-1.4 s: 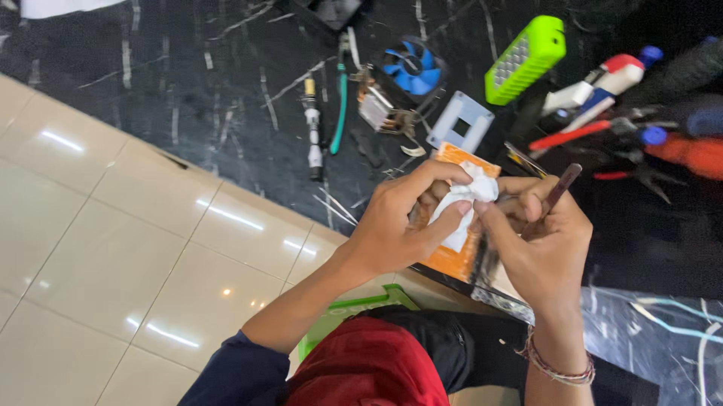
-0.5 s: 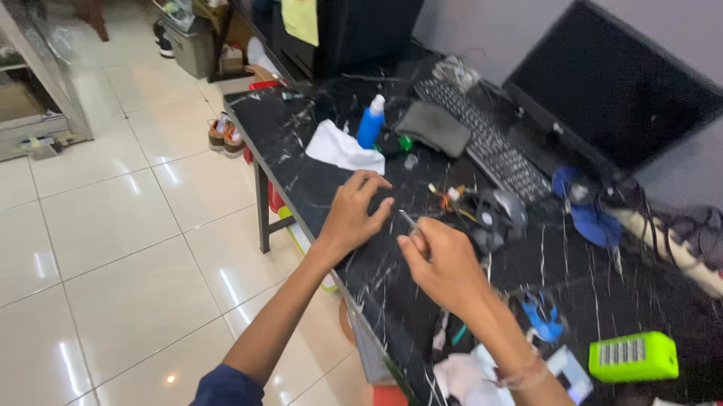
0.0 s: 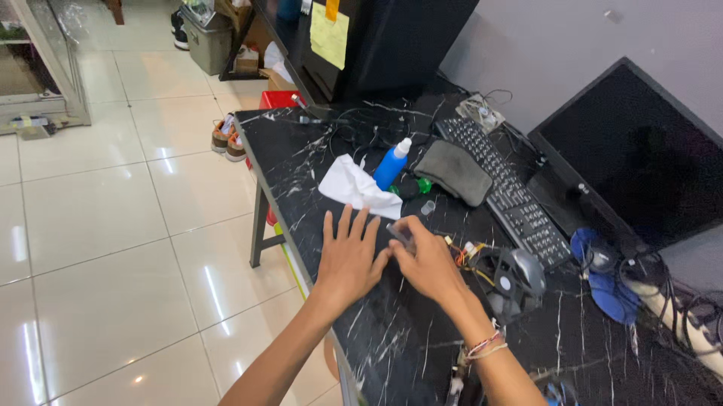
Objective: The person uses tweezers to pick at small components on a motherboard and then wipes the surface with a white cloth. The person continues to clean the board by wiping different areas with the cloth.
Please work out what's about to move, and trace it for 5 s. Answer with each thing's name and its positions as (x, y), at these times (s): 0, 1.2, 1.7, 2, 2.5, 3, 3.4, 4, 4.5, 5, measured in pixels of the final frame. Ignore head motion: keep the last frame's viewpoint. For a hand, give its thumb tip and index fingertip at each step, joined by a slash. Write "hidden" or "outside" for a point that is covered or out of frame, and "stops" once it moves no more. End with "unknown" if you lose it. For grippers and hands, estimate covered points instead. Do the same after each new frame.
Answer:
metal tweezers: (399, 235) (461, 350) hidden hidden hidden hidden hidden hidden hidden hidden
white tissue cloth: (356, 188) (448, 330) outside hidden hidden hidden hidden hidden hidden hidden
left hand: (386, 252)/(377, 221) (451, 339)/(458, 335) outside unknown
right hand: (394, 246)/(393, 232) (474, 359)/(470, 350) outside unknown

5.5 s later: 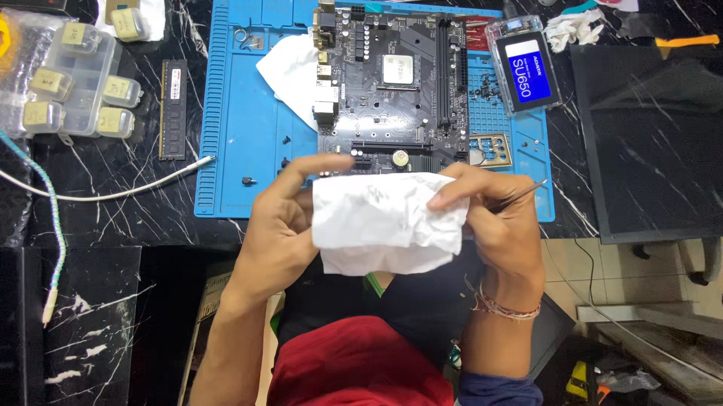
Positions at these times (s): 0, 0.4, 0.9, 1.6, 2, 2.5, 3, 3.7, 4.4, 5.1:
metal tweezers: (514, 197) (535, 187) (567, 172) (449, 85) (474, 98) (462, 135) (468, 155) (478, 167) stops
white tissue cloth: (387, 221) (381, 229) (384, 145) (315, 122) (370, 140) (380, 156) (383, 150) (384, 144) (390, 142) (386, 138)
left hand: (350, 211)/(350, 169) (317, 222)/(353, 201) (302, 174)/(337, 124) (309, 82)/(284, 89) (375, 139)/(379, 156) (402, 177)/(390, 168) (382, 160)/(387, 155) (387, 142)/(384, 141) (388, 147)/(397, 149) (387, 151)/(397, 148)
right hand: (455, 202)/(436, 208) (454, 231)/(426, 243) (538, 159)/(488, 133) (495, 20)/(409, 112) (440, 111)/(437, 118) (429, 153)/(433, 139) (434, 149)/(444, 149) (450, 157)/(458, 160) stops

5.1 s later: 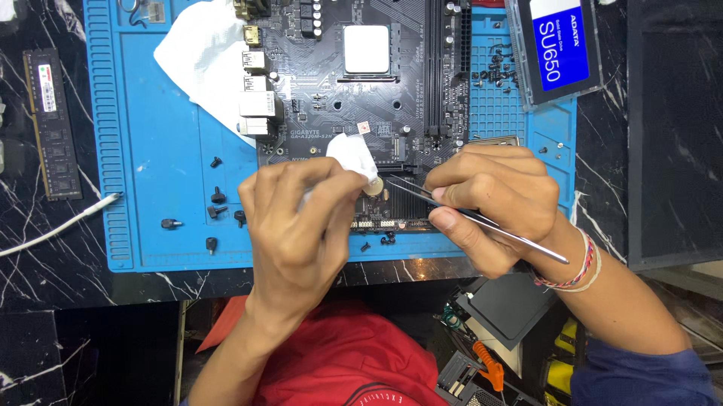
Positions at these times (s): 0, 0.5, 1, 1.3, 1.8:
metal tweezers: (477, 219) (477, 218) (476, 217) (472, 221) (463, 226)
left hand: (352, 181)/(364, 182) (365, 202)/(376, 192) (369, 186)/(372, 194) (359, 191)/(374, 188) (359, 191)/(370, 185)
right hand: (437, 207)/(447, 205) (436, 209)/(447, 203) (437, 210)/(448, 204) (430, 211)/(440, 209) (421, 211)/(438, 213)

